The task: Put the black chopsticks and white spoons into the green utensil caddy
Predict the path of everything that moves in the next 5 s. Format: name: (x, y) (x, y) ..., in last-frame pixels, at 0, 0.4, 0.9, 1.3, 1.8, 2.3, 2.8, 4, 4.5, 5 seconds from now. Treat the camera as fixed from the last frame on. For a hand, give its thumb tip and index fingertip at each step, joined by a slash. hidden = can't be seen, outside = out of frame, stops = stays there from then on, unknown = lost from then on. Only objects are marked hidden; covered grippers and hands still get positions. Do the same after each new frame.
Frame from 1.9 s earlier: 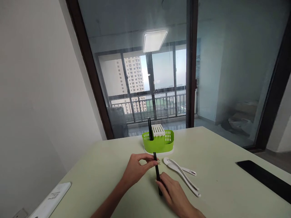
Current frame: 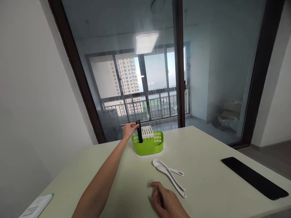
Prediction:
white spoon: (169, 174) (169, 174) (169, 174) (169, 174) (169, 174) (169, 174) (167, 172) (165, 174) (161, 179) (128, 133)
left hand: (139, 124)/(137, 125) (138, 126)/(138, 126) (130, 128)/(132, 130) (135, 128)/(136, 130) unknown
right hand: (151, 199)/(150, 189) (152, 200)/(150, 190) (152, 198)/(151, 191) (153, 200)/(152, 193) (152, 198)/(150, 193) (153, 199)/(151, 193) (170, 185)/(169, 182) (169, 179)/(169, 183) (163, 184)/(167, 195) (170, 189)/(167, 186)

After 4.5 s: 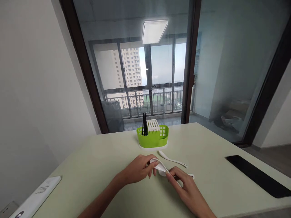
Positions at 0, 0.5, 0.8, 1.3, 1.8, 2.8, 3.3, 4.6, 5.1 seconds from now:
white spoon: (165, 170) (133, 124) (140, 128) (144, 132) stops
white spoon: (176, 175) (176, 175) (176, 175) (176, 175) (176, 175) (164, 167) (133, 118) (141, 133) (140, 133)
left hand: (159, 163)/(160, 169) (126, 123)/(128, 124) (134, 124)/(136, 125) (139, 134)/(142, 132) (141, 137)/(142, 129) (154, 161)/(152, 164) (121, 118)/(121, 118) (135, 135)/(140, 130) (138, 146)/(137, 142)
right hand: (168, 174)/(170, 184) (172, 179)/(169, 176) (171, 180)/(169, 180) (171, 180)/(168, 181) (170, 180)/(168, 182) (171, 182)/(170, 187) stops

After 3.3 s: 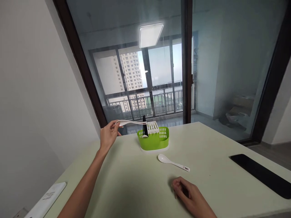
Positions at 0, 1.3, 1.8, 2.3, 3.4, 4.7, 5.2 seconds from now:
white spoon: (131, 122) (142, 136) stops
white spoon: (173, 163) (173, 163) (173, 163) (174, 162) (133, 119) (139, 133) (138, 134)
left hand: (121, 123)/(121, 122) (136, 138)/(141, 133) (139, 149)/(139, 145) (163, 156)/(161, 158) (121, 119)/(121, 117) (135, 132)/(137, 132) (135, 133)/(136, 131)

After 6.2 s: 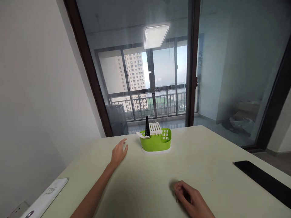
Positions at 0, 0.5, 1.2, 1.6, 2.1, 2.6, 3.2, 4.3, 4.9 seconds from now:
left hand: (127, 145)/(127, 139) (119, 161)/(117, 156) (119, 162)/(119, 157) (120, 162)/(119, 157) (120, 163)/(120, 157) stops
right hand: (175, 189)/(175, 195) (171, 157)/(169, 146) (176, 150)/(173, 141) (185, 145)/(183, 137) (196, 142)/(195, 135) (175, 164)/(176, 155) (174, 164)/(174, 156) (174, 164)/(174, 156) (194, 146)/(196, 136)

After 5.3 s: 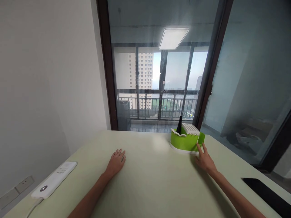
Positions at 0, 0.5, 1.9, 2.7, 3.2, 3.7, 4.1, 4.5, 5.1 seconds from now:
black chopsticks: (179, 127) (179, 127) (179, 127) hidden hidden (107, 154) (100, 170) (98, 173) (102, 166)
black chopsticks: (181, 126) (181, 126) (181, 126) hidden hidden (110, 154) (100, 170) (98, 173) (105, 167)
right hand: (197, 156)/(197, 144) (188, 156)/(186, 143) (169, 164)/(167, 149) (163, 167)/(158, 165) (162, 168)/(158, 168) stops

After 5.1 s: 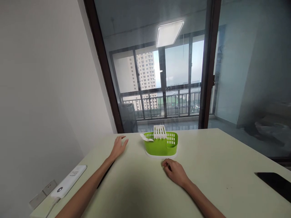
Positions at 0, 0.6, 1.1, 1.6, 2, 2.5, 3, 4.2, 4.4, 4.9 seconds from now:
white spoon: (151, 140) (151, 140) (151, 140) (151, 134) (150, 133) (137, 125) (127, 160) (123, 165) stops
white spoon: (146, 139) (146, 139) (147, 138) (148, 137) (148, 136) (136, 129) (121, 162) (117, 160) stops
white spoon: (143, 137) hidden hidden hidden (147, 138) (134, 130) (118, 163) (114, 162) stops
left hand: (127, 141)/(126, 137) (149, 127)/(153, 134) (153, 140)/(153, 141) (152, 133)/(151, 135) (151, 124)/(150, 124) (130, 117)/(130, 123) (130, 147)/(124, 151) (135, 142)/(133, 140) (154, 137)/(153, 129) (163, 143)/(160, 132)

